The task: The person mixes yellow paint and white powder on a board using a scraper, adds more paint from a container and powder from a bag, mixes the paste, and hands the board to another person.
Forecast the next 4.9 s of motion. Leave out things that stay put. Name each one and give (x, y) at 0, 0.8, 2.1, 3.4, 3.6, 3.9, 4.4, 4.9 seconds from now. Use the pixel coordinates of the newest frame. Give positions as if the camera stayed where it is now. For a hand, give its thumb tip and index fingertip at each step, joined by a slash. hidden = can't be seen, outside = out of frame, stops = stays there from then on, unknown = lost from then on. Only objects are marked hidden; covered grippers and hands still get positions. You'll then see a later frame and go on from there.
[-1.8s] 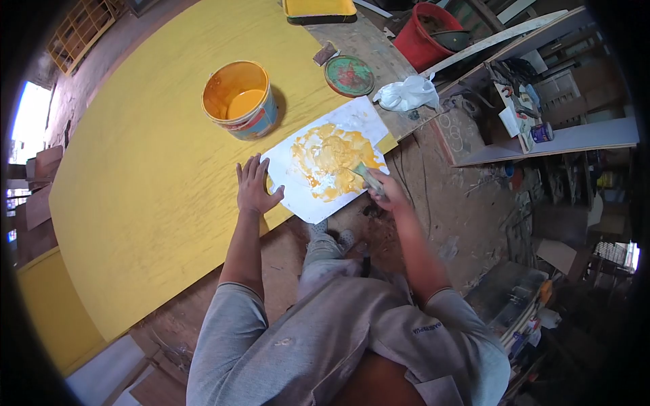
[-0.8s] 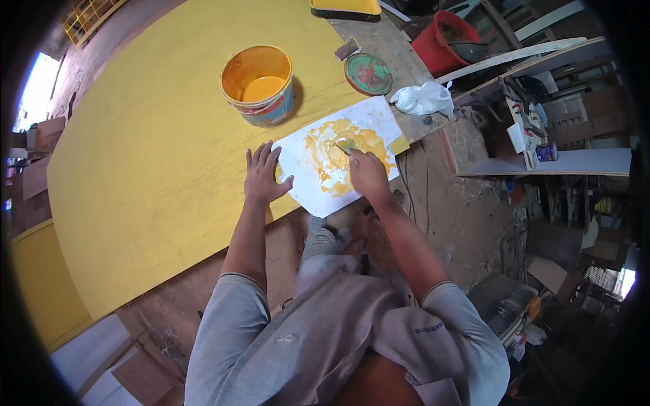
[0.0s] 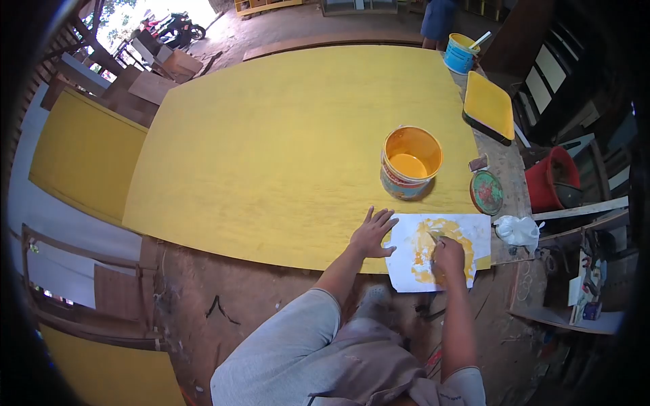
green-handled scraper: (438, 240) (443, 261) (451, 263) (441, 260) (444, 249) (449, 251) stops
right hand: (440, 245)/(439, 242) (452, 262)/(450, 261) (456, 266)/(451, 262) (444, 268)/(444, 261) (442, 258)/(445, 252) stops

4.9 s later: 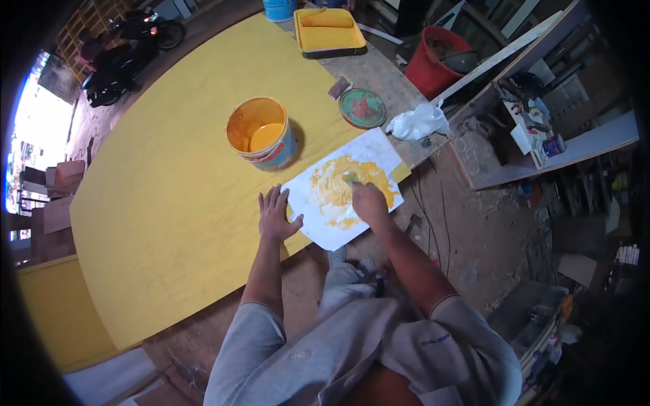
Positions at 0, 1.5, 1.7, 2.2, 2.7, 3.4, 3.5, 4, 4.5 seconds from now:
green-handled scraper: (353, 182) (369, 187) (367, 189) (376, 185) (385, 190) (378, 196) (387, 204) (357, 207) (361, 194)
right hand: (355, 193)/(354, 187) (370, 195)/(370, 194) (369, 196)/(369, 195) (383, 190)/(382, 187) (388, 187)/(391, 193) (384, 194)/(381, 195) (393, 203)/(390, 203) (366, 207)/(362, 212) (368, 191)/(365, 193)

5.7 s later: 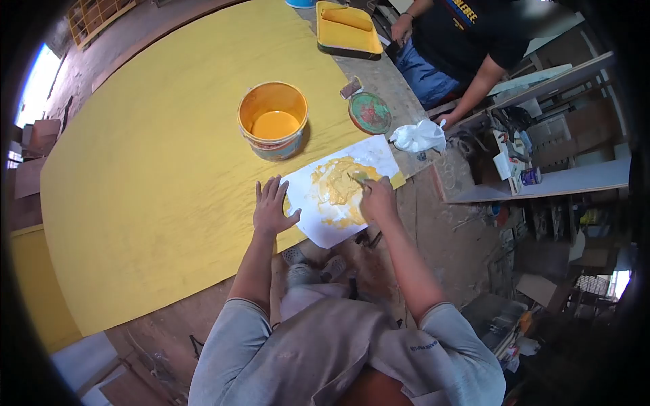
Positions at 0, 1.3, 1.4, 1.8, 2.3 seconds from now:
white mixing board with yellow paste: (340, 190) (340, 192) (341, 192) (360, 195) (376, 154)
green-handled scraper: (362, 180) (383, 183) (384, 182) (410, 177) (431, 130)
left hand: (298, 212)/(286, 183) (322, 237)/(325, 232) (325, 236)/(326, 229) (344, 250)/(337, 237) (375, 230)/(358, 212)
right hand: (367, 190)/(365, 183) (392, 192)/(390, 184) (394, 191)/(391, 183) (422, 184)/(418, 173) (483, 142)/(465, 131)

